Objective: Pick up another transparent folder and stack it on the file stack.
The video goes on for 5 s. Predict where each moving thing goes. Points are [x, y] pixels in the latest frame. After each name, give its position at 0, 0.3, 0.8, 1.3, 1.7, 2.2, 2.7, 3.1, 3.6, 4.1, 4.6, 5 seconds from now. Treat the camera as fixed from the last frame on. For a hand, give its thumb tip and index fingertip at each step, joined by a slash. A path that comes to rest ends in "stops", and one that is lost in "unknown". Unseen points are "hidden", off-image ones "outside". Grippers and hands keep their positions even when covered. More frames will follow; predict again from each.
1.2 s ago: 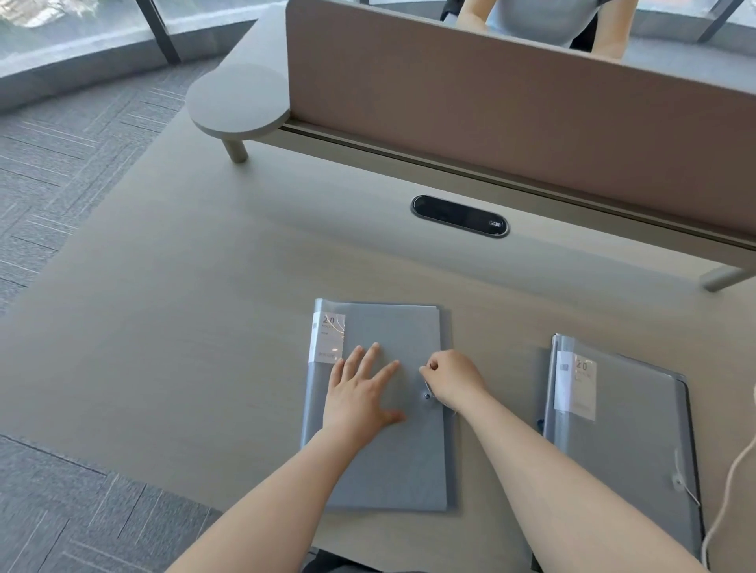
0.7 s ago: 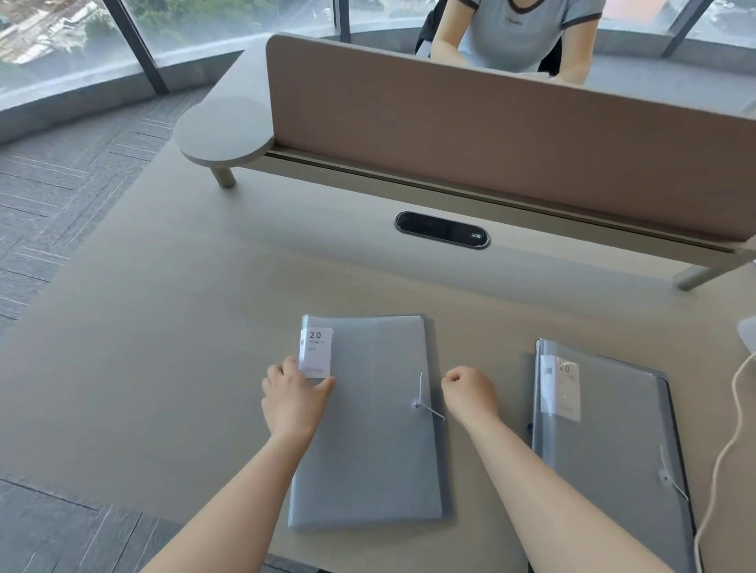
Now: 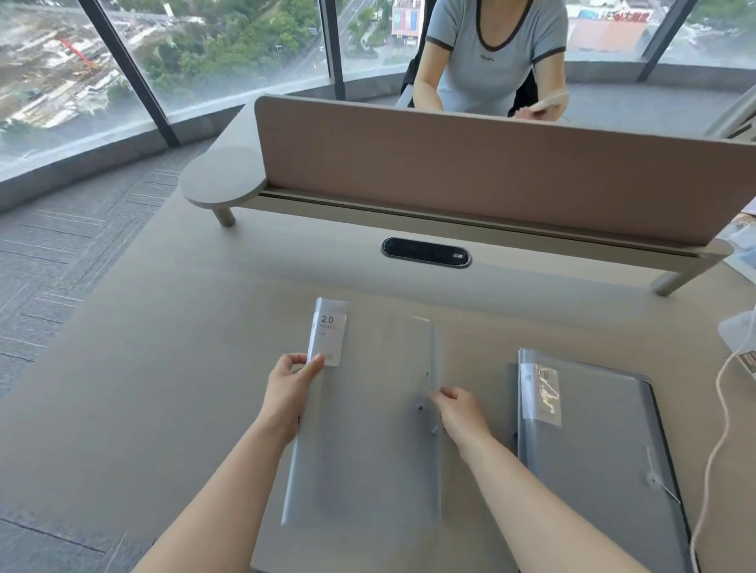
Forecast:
transparent folder with white label: [366, 413] [427, 376] [571, 428] [600, 477] [597, 479] [605, 475] [597, 470] [598, 473] [591, 474] [594, 474] [550, 431] [451, 400]
stack of gray file folders: [598, 463] [598, 463] [598, 463] [598, 463] [598, 463] [598, 463] [598, 463] [597, 483] [591, 482] [594, 481] [551, 440] [453, 408]
left hand: [324, 356]/[314, 364] [372, 318]/[366, 328] [518, 369]/[505, 370] [549, 432]/[537, 409] [555, 430]/[537, 426] [568, 430]/[551, 440] [557, 426]/[543, 426] [572, 426]/[560, 436] [544, 418]/[517, 423] [564, 427]/[544, 432] [508, 384]/[498, 388] [407, 355]/[407, 359]
right hand: [432, 392]/[431, 399] [495, 359]/[490, 356] [641, 416]/[641, 407] [660, 462]/[659, 459] [656, 469]/[659, 468] [679, 483]/[691, 490] [673, 475]/[673, 480] [665, 476]/[670, 482] [673, 472]/[671, 472] [673, 467]/[664, 463] [627, 415]/[621, 420] [526, 371]/[525, 386]

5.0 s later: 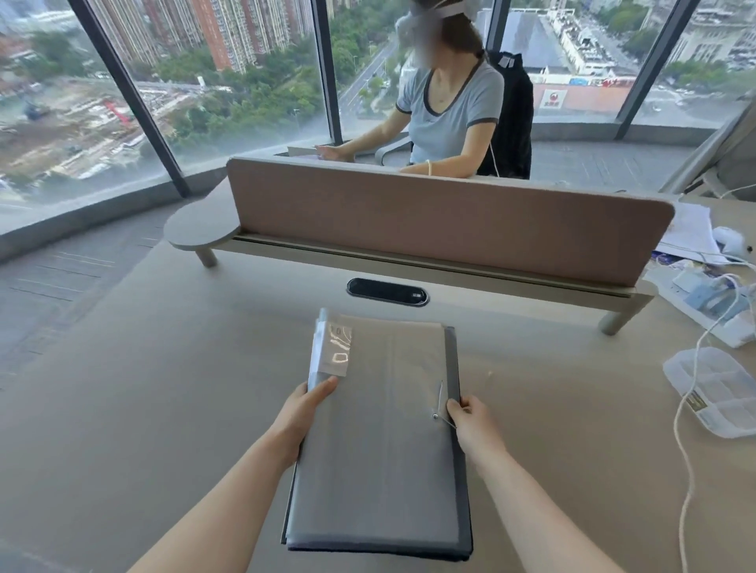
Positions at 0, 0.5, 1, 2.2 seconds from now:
transparent folder with white label: [378, 428] [223, 381] [154, 355] [161, 357]
stack of gray file folders: [382, 436] [225, 388] [158, 361] [163, 363]
left hand: [337, 383]/[340, 387] [191, 336]/[200, 344] [133, 318]/[142, 323] [143, 316]/[147, 326]
right hand: [451, 401]/[450, 415] [296, 362]/[297, 373] [227, 340]/[226, 346] [227, 348]/[229, 355]

